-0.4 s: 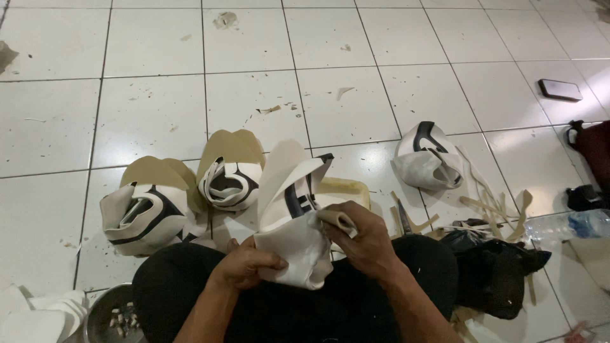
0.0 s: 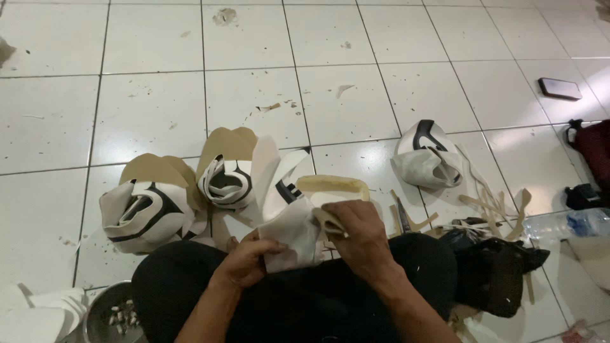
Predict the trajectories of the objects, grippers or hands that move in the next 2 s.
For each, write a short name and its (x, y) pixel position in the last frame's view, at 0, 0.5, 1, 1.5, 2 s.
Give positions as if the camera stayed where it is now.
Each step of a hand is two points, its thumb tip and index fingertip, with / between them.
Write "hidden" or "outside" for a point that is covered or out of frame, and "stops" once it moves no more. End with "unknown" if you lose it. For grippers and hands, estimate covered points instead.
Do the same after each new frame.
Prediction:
white shoe upper with black stripes: (284, 208) (272, 203) (276, 201) (280, 199) (274, 198)
folded beige glue applicator pad: (329, 222) (334, 206) (338, 203) (356, 193) (303, 224)
left hand: (285, 252)/(290, 236) (274, 239)/(273, 225) (278, 235)/(273, 220) (286, 241)/(281, 222) (287, 257)/(287, 232)
right hand: (327, 239)/(319, 223) (330, 219)/(330, 209) (343, 212)/(346, 217) (349, 201)/(351, 197) (300, 233)/(300, 220)

